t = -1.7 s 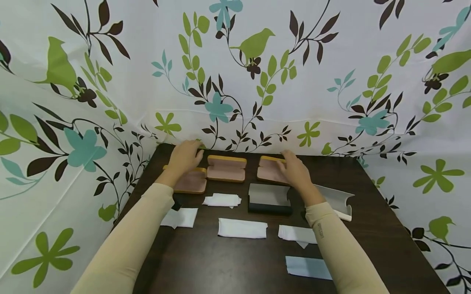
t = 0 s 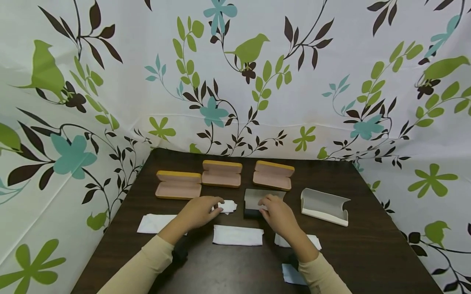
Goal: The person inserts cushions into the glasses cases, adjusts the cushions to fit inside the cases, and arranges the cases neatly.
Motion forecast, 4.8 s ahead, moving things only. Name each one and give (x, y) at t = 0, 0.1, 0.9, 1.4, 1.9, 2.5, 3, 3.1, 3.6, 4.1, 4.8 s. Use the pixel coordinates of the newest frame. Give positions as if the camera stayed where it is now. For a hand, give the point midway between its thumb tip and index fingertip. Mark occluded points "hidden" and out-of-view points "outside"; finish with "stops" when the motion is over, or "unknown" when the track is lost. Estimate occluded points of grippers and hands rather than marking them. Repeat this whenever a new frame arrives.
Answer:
folded white cloth: (238, 235) (238, 235) (238, 236) (238, 237) (237, 238) (242, 232) (243, 228) (243, 227) (250, 219) (260, 209) (266, 195)
left hand: (220, 210) (221, 213) (219, 233) (214, 236) (213, 236) (220, 232) (222, 226) (223, 225) (230, 217) (240, 206) (247, 190)
right hand: (258, 211) (258, 214) (255, 237) (258, 240) (259, 240) (259, 235) (262, 232) (262, 230) (267, 222) (275, 210) (281, 194)

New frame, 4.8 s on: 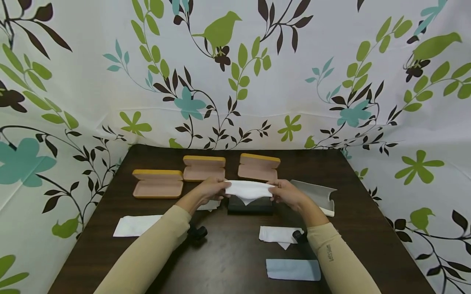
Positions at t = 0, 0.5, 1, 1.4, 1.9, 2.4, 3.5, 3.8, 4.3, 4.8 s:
folded white cloth: (249, 190) (250, 196) (250, 199) (250, 200) (250, 200) (249, 201) (250, 202) (250, 202) hidden hidden
left hand: (229, 186) (230, 195) (229, 199) (228, 198) (229, 200) (229, 202) (232, 189) (236, 194) (231, 219) (231, 225)
right hand: (265, 189) (266, 195) (266, 199) (267, 201) (267, 203) (264, 203) (266, 187) (265, 188) (264, 213) (264, 222)

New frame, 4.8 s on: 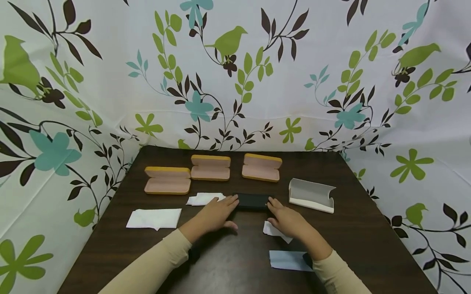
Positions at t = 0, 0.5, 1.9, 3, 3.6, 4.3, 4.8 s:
black glasses case: (252, 202) (235, 199) stops
small folded white cloth: (204, 198) (204, 198) (204, 198) (199, 197) (197, 197) (196, 194) (196, 191)
left hand: (236, 217) (224, 197) (192, 193) (194, 201) (191, 201) (193, 197) (193, 194)
right hand: (267, 215) (261, 208) (218, 193) (212, 201) (212, 199) (211, 198) (211, 194)

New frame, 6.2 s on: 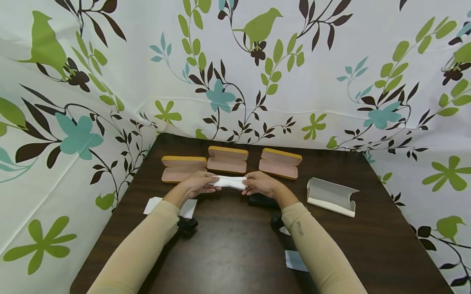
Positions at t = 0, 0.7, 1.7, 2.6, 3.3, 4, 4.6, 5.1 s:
small folded white cloth: (230, 182) (244, 180) (262, 173) (272, 168) (275, 165) (279, 167) stops
left hand: (217, 180) (231, 178) (249, 172) (261, 163) (263, 160) (266, 159) (268, 161) (271, 157)
right hand: (239, 185) (253, 182) (271, 175) (284, 168) (288, 166) (292, 167) (289, 173) (290, 158)

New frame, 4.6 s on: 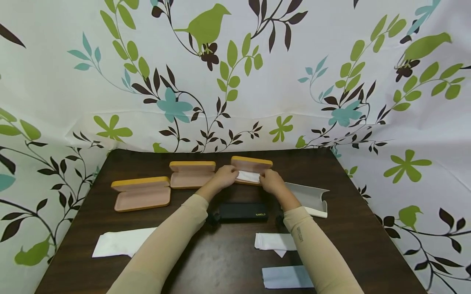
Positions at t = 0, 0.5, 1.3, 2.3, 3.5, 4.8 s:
orange glasses case: (251, 169) (249, 170) (248, 175) (249, 178) stops
left hand: (237, 170) (239, 166) (237, 178) (225, 205) (259, 243) (258, 248)
right hand: (259, 180) (259, 165) (257, 179) (260, 191) (303, 242) (297, 252)

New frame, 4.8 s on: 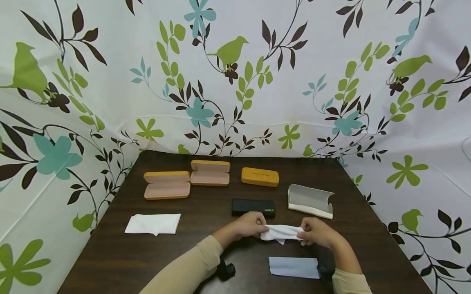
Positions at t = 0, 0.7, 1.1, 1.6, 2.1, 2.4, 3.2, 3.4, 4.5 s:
folded white cloth with protruding corner: (283, 233) (280, 227) (277, 220) (272, 218) (269, 217) (266, 217) (255, 212) (252, 209) (230, 193)
left hand: (266, 234) (265, 228) (262, 219) (257, 215) (255, 215) (252, 214) (242, 209) (238, 206) (216, 191)
right hand: (301, 240) (295, 235) (294, 229) (285, 227) (283, 225) (279, 224) (268, 219) (265, 215) (242, 197)

